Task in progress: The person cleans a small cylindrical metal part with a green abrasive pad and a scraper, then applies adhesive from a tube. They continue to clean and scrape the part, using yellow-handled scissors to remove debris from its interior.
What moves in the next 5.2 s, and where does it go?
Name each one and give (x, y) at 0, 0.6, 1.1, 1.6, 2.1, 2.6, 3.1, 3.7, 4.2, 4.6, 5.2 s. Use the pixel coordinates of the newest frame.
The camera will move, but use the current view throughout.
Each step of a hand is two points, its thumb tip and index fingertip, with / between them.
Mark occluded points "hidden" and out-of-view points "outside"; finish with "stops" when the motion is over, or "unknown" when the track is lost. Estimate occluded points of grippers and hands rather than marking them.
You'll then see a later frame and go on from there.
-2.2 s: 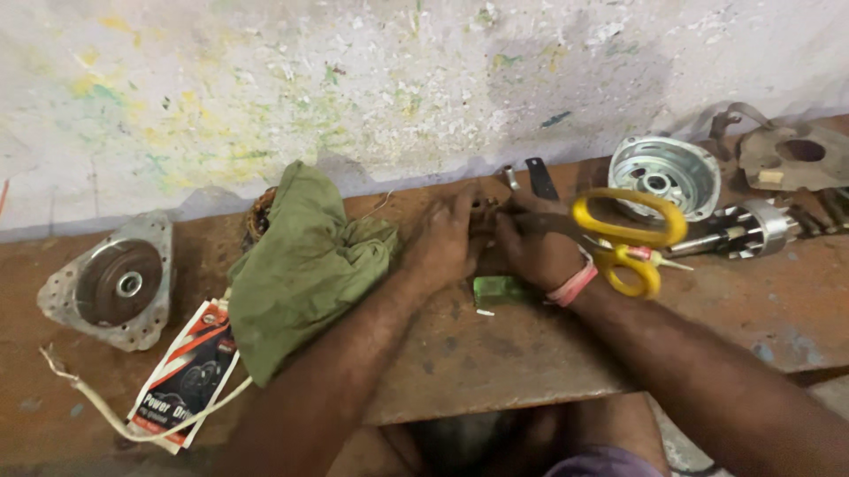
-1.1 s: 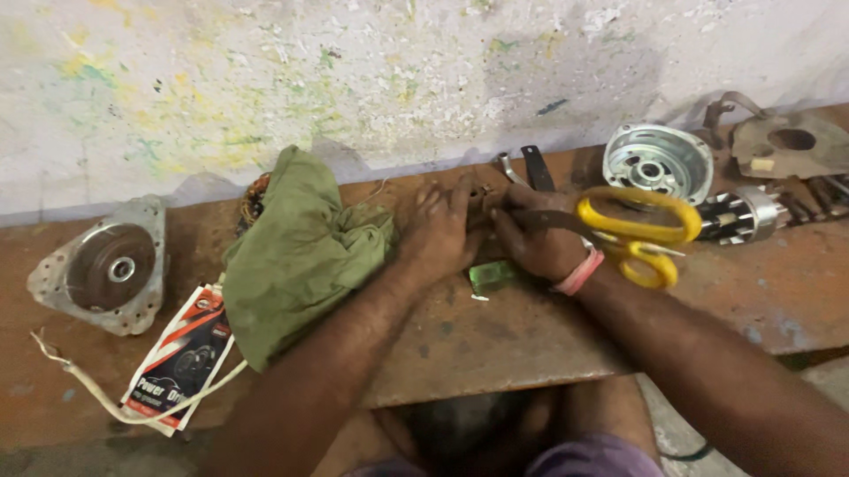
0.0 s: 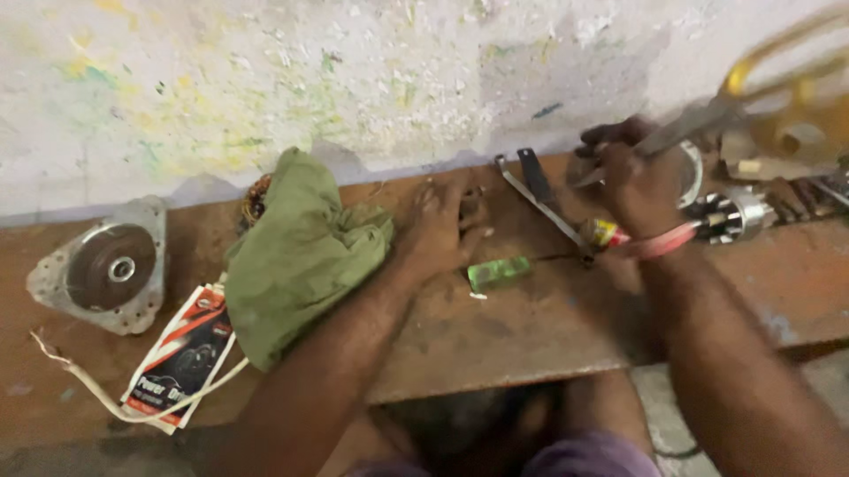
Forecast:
yellow-handled scissors: (716, 117) (603, 184) (605, 191) stops
green abrasive pad: (499, 273) (499, 273) (478, 273) hidden hidden hidden hidden (469, 194) (454, 196) (458, 194) (464, 190)
small rusty cylindrical metal part: (471, 212) (461, 210) (463, 209) (459, 206) (459, 205) (461, 202) (450, 203) (470, 189) stops
left hand: (484, 229)/(461, 171) (479, 230)/(458, 172) (478, 231)/(460, 174) (470, 235)/(462, 174) (468, 234)/(454, 177) (474, 236)/(466, 174) (481, 236)/(458, 160) (447, 186)/(457, 168) (444, 178)/(451, 191) (461, 194)/(455, 183) (461, 201)/(446, 168)
right hand: (607, 144)/(591, 134) (635, 202)/(663, 182) (492, 292)/(479, 277) (493, 206)/(497, 195) (479, 207)/(489, 203) (485, 187)/(484, 174) (500, 165)/(509, 157) (511, 182)/(505, 150) (477, 209)/(467, 187) (470, 201)/(479, 188) (487, 199)/(475, 188)

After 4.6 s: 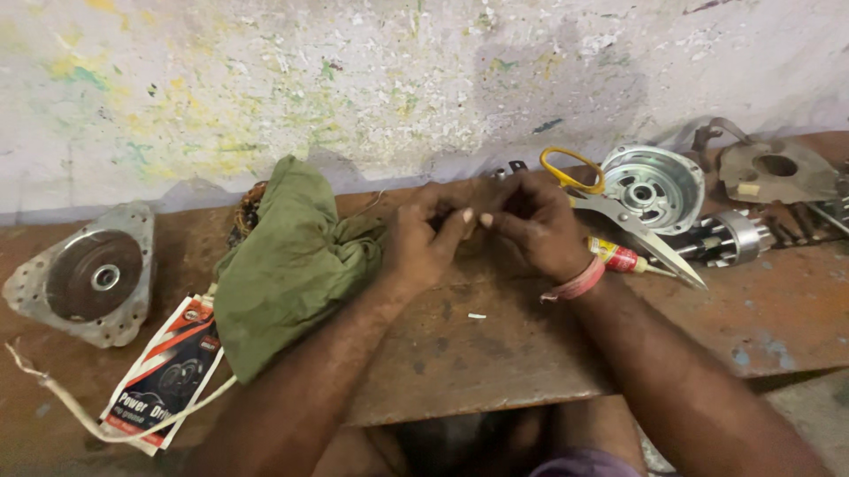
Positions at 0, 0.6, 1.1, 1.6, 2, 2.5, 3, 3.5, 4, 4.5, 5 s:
green abrasive pad: (468, 210) (473, 207) (480, 233) (482, 235) (482, 232) (477, 240) (482, 234) (476, 227) (479, 225) stops
left hand: (470, 210)/(464, 198) (470, 218)/(457, 183) (471, 224)/(475, 219) (472, 225)/(481, 223) (472, 226)/(476, 219) (473, 226)/(477, 224) (466, 219)/(466, 217) (462, 216)/(462, 213) (467, 214)/(469, 206) (458, 208)/(463, 198) (461, 213)/(461, 211)
right hand: (480, 218)/(489, 204) (497, 215)/(485, 203) (494, 226)/(488, 220) (508, 229)/(497, 227) (501, 227)/(492, 217) (487, 225)/(497, 230) (495, 227)/(494, 226) (496, 225)/(490, 221) (494, 216)/(502, 229) (513, 208)/(504, 217) (500, 211)/(507, 215)

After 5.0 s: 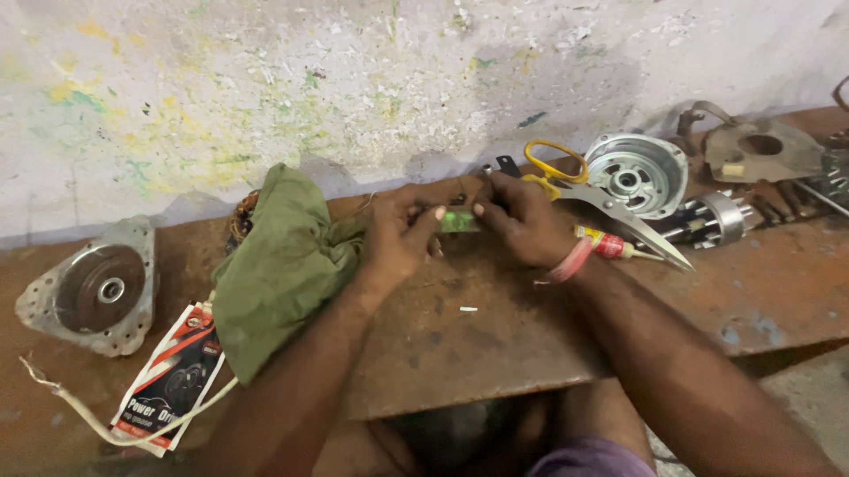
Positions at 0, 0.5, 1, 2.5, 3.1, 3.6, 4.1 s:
green abrasive pad: (458, 221) (463, 231) (461, 232) (468, 233) (469, 232) (461, 236) (461, 238)
left hand: (440, 214)/(440, 212) (451, 221)/(452, 214) (451, 219)/(453, 218) (451, 227)/(451, 221) stops
right hand: (477, 211)/(484, 214) (471, 224)/(466, 217) (479, 226)/(472, 220) (483, 228)/(479, 232) (472, 222)/(473, 225) (464, 231)/(463, 237) (469, 232)/(462, 227)

